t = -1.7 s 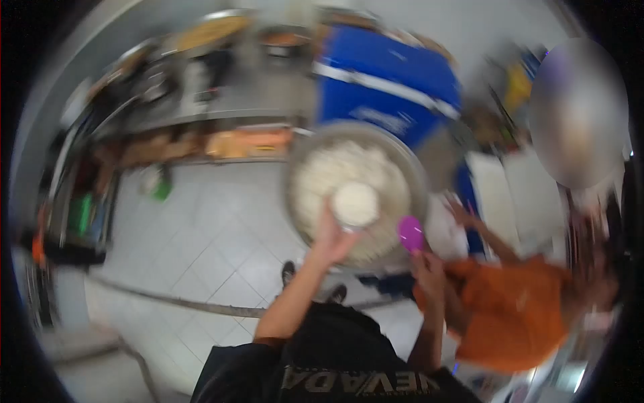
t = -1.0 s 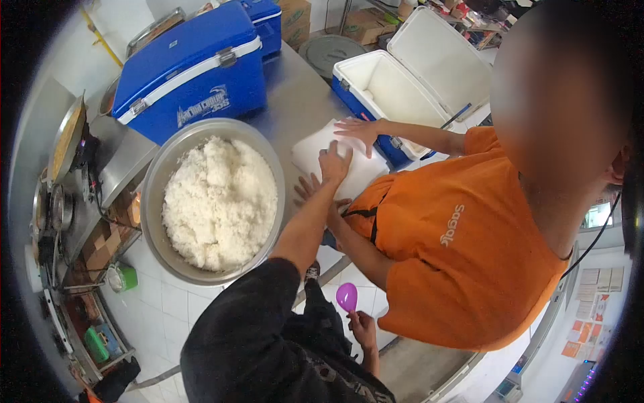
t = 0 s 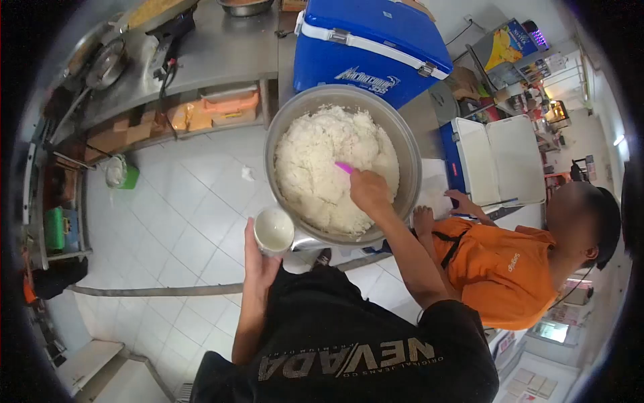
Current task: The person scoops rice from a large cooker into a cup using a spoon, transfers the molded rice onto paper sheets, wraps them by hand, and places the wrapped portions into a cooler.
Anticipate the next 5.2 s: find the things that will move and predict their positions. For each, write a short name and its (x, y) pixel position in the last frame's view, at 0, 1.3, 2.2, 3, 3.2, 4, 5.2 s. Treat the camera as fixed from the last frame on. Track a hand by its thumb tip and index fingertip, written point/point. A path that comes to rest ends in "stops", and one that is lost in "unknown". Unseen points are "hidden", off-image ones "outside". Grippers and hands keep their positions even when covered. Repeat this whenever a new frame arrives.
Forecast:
small white cup: (274, 231) (352, 184) (337, 185) (326, 179) (329, 180) (366, 218) (409, 200)
purple rice spoon: (346, 168) (363, 168) (354, 186) (363, 174) (354, 180) hidden (364, 221)
molded rice portion: hidden hidden hidden (328, 177) (331, 178) (368, 217) (410, 199)
left hand: (250, 220)/(273, 214) (342, 170)/(358, 170) (334, 163)/(346, 170) (319, 164)/(339, 163) (323, 166)/(340, 166) (365, 195)/(383, 204) (461, 240)/(454, 234)
right hand: (357, 181)/(357, 177) (373, 197)/(380, 183) (377, 199)/(375, 204) (382, 192)/(372, 202) (375, 193)/(365, 202) (371, 236)/(411, 201) (461, 183)/(458, 174)

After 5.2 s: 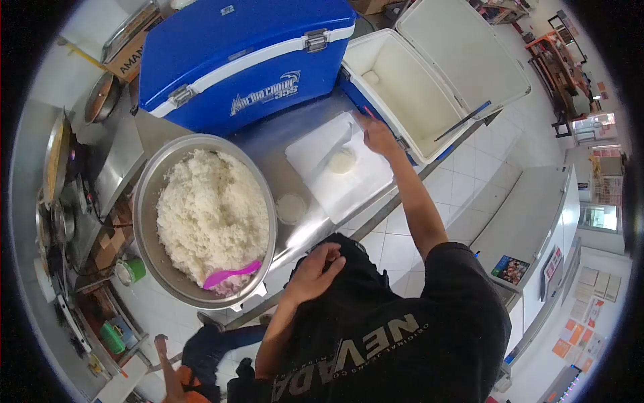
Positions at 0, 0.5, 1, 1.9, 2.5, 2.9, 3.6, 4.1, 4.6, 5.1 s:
white paper sheet: (340, 166) (338, 160) (343, 157) (343, 154) (344, 150) (339, 158) (350, 158) (344, 155) (340, 152) (336, 156)
left hand: (342, 259)/(338, 247) (323, 171)/(320, 162) (305, 147)/(297, 132) (346, 185)/(338, 180) (338, 166)/(332, 158) (353, 172)/(343, 158) (351, 172)/(346, 163) (333, 177)/(331, 172) (325, 164)/(320, 157) (342, 174)/(326, 167)
right hand: (368, 134)/(360, 124) (374, 171)/(371, 164) (364, 161)/(357, 151) (363, 156)/(360, 148) (340, 130)/(337, 131) (326, 139)/(322, 134) (361, 161)/(355, 159) (363, 152)/(356, 151) (352, 151)/(347, 146) (333, 171)/(336, 150)

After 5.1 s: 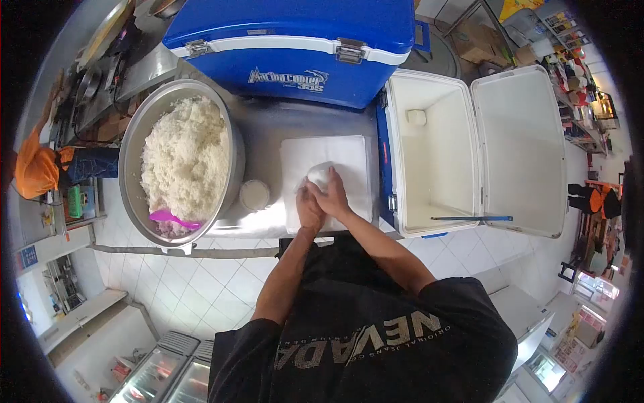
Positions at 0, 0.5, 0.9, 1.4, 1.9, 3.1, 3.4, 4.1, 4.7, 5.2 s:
small white cup: (254, 194) (254, 194) (254, 194) (254, 194) (254, 194) (327, 169) (321, 180) (210, 280) (147, 265) (139, 255)
purple rice spoon: (172, 219) (172, 219) (172, 219) (172, 219) (172, 219) (172, 219) (172, 219) (169, 222) (185, 191) (186, 201)
molded rice portion: (320, 176) (339, 180) (428, 155) (388, 199) hidden hidden hidden hidden hidden hidden
white paper sheet: (320, 176) (338, 181) (427, 156) (388, 199) hidden hidden hidden hidden hidden hidden
left hand: (321, 195)/(311, 179) (334, 175)/(337, 175) (374, 172)/(364, 161) (351, 189)/(343, 172) (289, 197)/(253, 204) (321, 218)/(298, 201) (321, 228)/(304, 204) (186, 288)/(209, 263) (134, 272)/(144, 257) (125, 261)/(135, 248)
right hand: (313, 187)/(329, 169) (341, 195)/(350, 171) (426, 158)/(430, 147) (389, 206)/(384, 197) (385, 158)/(387, 151) (321, 180)/(323, 161) (316, 193)/(316, 170) (162, 237)/(165, 229) (166, 203)/(167, 189) (172, 217)/(175, 205)

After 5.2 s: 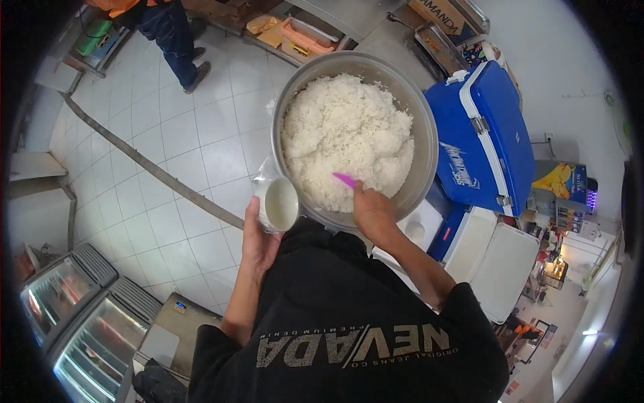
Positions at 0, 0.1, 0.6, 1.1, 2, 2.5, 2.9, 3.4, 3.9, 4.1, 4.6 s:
small white cup: (277, 204) (278, 204) (271, 199) (350, 155) (302, 143) (343, 157) (358, 146) (349, 159) (331, 170) (381, 214) (396, 247)
purple rice spoon: (348, 181) (336, 184) (337, 184) (354, 152) (343, 198) (343, 156) (363, 153) (349, 160) (340, 190) stops
molded rice portion: hidden hidden hidden hidden (307, 141) (339, 142) (361, 143) (351, 158) (336, 169) (385, 215) (396, 246)
left hand: (252, 198)/(273, 190) (254, 197)/(274, 189) (244, 191)/(269, 180) (343, 136)/(361, 144) (286, 127)/(309, 123) (337, 138)/(350, 143) (349, 128)/(364, 130) (346, 138)/(364, 141) (319, 151)/(342, 148) (367, 186)/(383, 194) (364, 214)/(364, 205)
right hand: (362, 199)/(361, 186) (350, 200)/(350, 191) (360, 187)/(355, 193) (361, 188)/(373, 163) (366, 201)/(355, 200) (370, 185)/(366, 165) (381, 176)/(377, 170) (374, 171)/(370, 189) (360, 204)/(393, 165) (369, 239)/(419, 196) (381, 250)/(412, 246)

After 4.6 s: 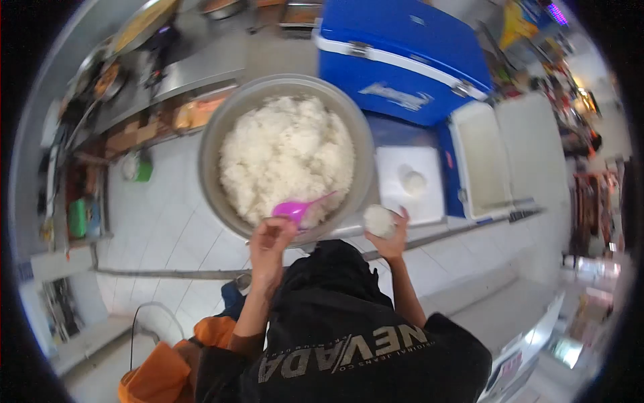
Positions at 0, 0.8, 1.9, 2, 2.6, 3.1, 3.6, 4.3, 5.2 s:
small white cup: (379, 221) hidden hidden hidden hidden hidden hidden (359, 216) (359, 211)
molded rice portion: (379, 220) hidden hidden hidden hidden hidden hidden hidden (360, 209)
left hand: (292, 230)/(288, 222) (238, 255)/(191, 216) outside outside (163, 269)/(179, 222) (137, 117)/(129, 101) (179, 218)/(184, 214) (220, 254)/(227, 256) (248, 266)/(247, 262)
right hand: (370, 232)/(393, 209) (346, 217)/(377, 194) (426, 223)/(429, 215) (427, 224)/(429, 216) (440, 213)/(440, 211) (440, 211)/(442, 211) (393, 217)/(405, 204) (340, 230)/(375, 214) (345, 224)/(377, 210)

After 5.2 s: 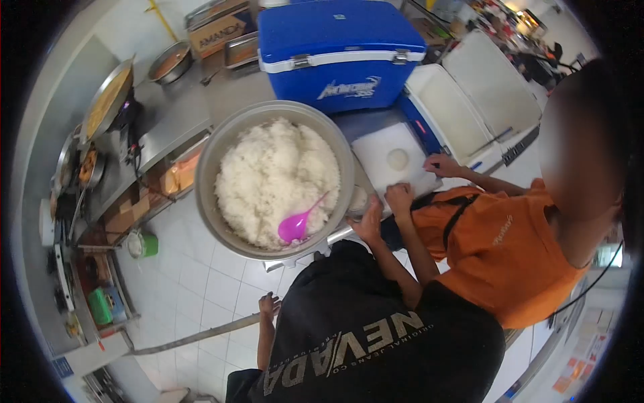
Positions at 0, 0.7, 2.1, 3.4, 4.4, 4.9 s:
small white cup: (357, 201) (353, 199) (365, 271) (373, 220) (402, 164) (320, 291)
molded rice portion: (357, 199) hidden (392, 282) (391, 224) (406, 190) (412, 174)
left hand: (276, 293)/(274, 291) (283, 301)/(281, 297) (359, 264)/(371, 259) (361, 209)/(379, 206) (412, 169)/(402, 155) (312, 278)/(322, 277)
right hand: (349, 218)/(373, 194) (345, 210)/(364, 183) (374, 303)/(384, 268) (410, 310)/(414, 310) (401, 330)/(400, 332) (378, 261)/(379, 258)

